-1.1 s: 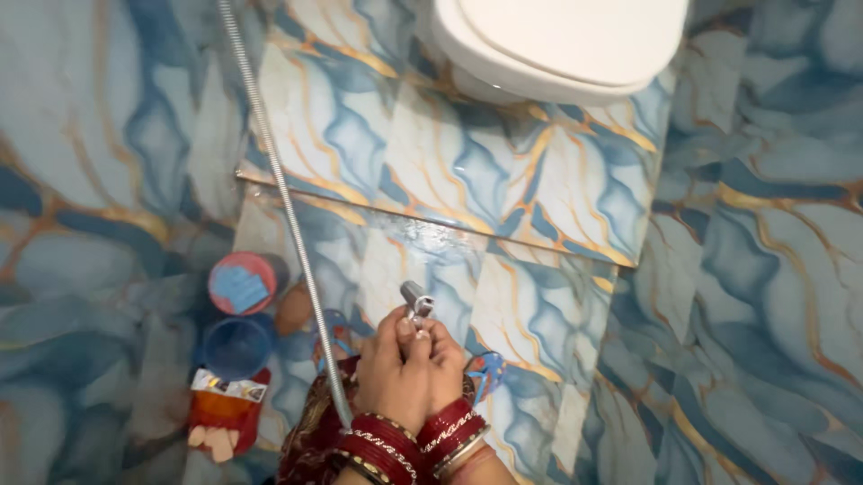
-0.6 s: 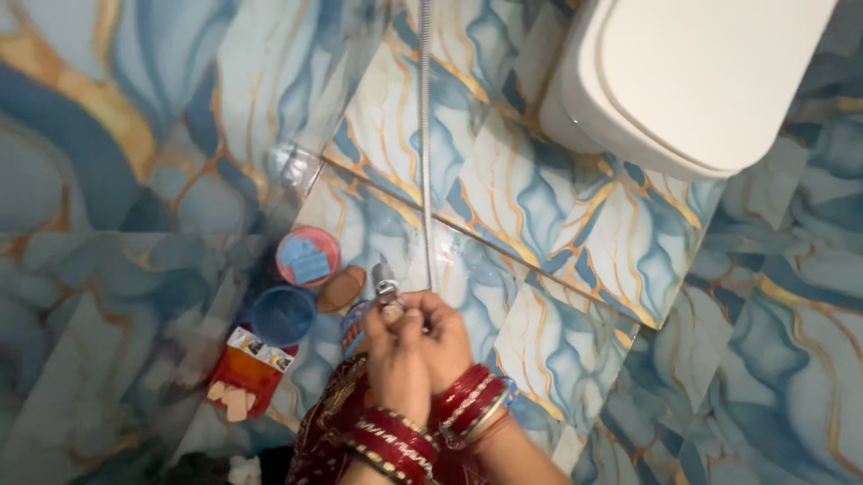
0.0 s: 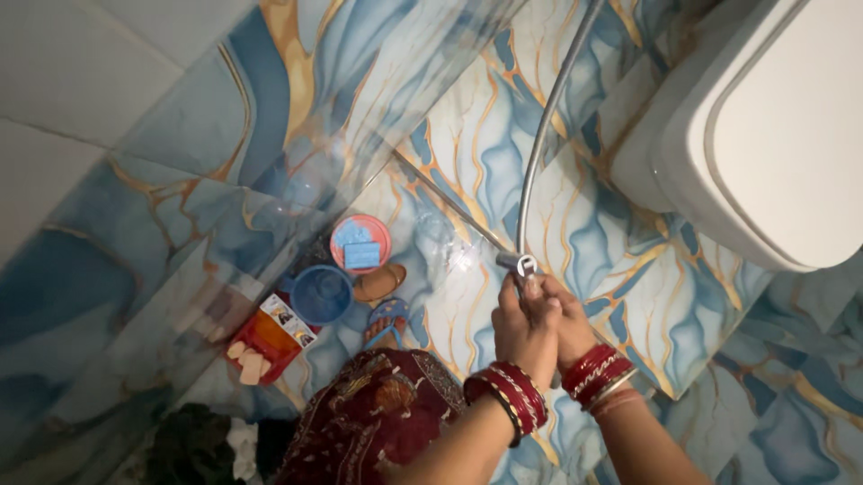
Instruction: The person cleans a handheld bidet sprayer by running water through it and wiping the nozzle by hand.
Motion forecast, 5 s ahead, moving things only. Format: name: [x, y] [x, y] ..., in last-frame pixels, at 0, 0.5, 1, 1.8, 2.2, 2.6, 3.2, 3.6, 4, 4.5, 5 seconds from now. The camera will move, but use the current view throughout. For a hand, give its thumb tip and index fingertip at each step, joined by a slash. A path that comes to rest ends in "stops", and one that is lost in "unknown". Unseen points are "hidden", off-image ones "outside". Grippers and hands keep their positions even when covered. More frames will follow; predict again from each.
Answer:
chrome handheld bidet sprayer: [523, 268] [540, 349] [569, 309] [589, 378] [647, 389] [663, 401] [703, 383] outside hidden hidden hidden
left hand: [551, 297]/[532, 273] [562, 356]/[547, 353] [609, 339]/[553, 312] [634, 400]/[586, 376] [693, 410]/[645, 383] [707, 416]/[678, 401] [735, 434]/[701, 389] outside unknown
right hand: [532, 290]/[521, 286] [557, 362]/[546, 365] [586, 328]/[569, 328] [605, 386]/[586, 387] [664, 400]/[647, 397] [684, 416]/[677, 406] [728, 418]/[709, 399] outside unknown

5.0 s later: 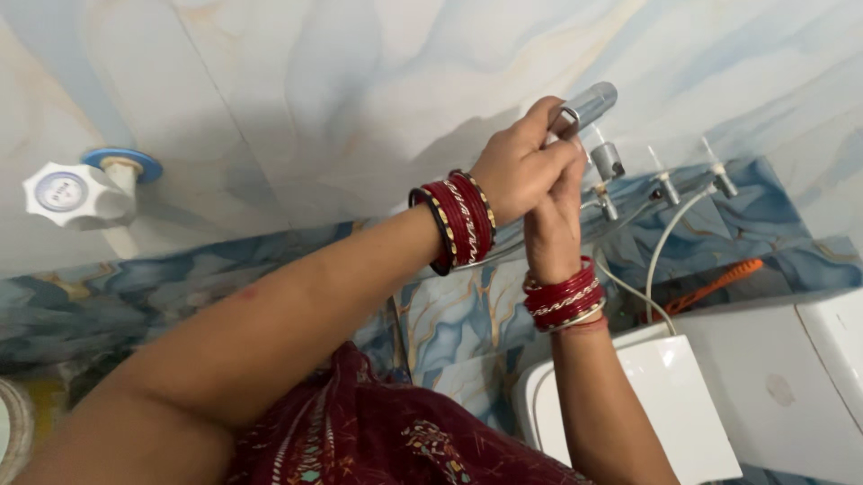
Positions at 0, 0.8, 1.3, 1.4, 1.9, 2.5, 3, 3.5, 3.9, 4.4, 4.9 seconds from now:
chrome handheld bidet sprayer: [573, 119] [707, 165] [683, 126] [686, 136] [696, 141] [696, 122] [676, 112] [680, 133] [661, 139] [656, 143] [664, 140]
left hand: [573, 144]/[570, 124] [682, 187]/[658, 160] [629, 165]/[629, 150] [634, 179]/[632, 155] [637, 175]/[644, 157] [628, 161]/[640, 142] [625, 163]/[625, 140] [616, 172]/[620, 157] [609, 179]/[615, 168] [589, 197]/[611, 167] [575, 211]/[600, 183]
right hand: [528, 179]/[556, 123] [662, 179]/[721, 160] [646, 145]/[697, 125] [653, 147]/[701, 126] [659, 158]/[704, 141] [648, 147]/[691, 130] [627, 151]/[655, 128] [618, 163]/[636, 147] [614, 163]/[631, 155] [603, 179]/[629, 161] [579, 213]/[584, 198]

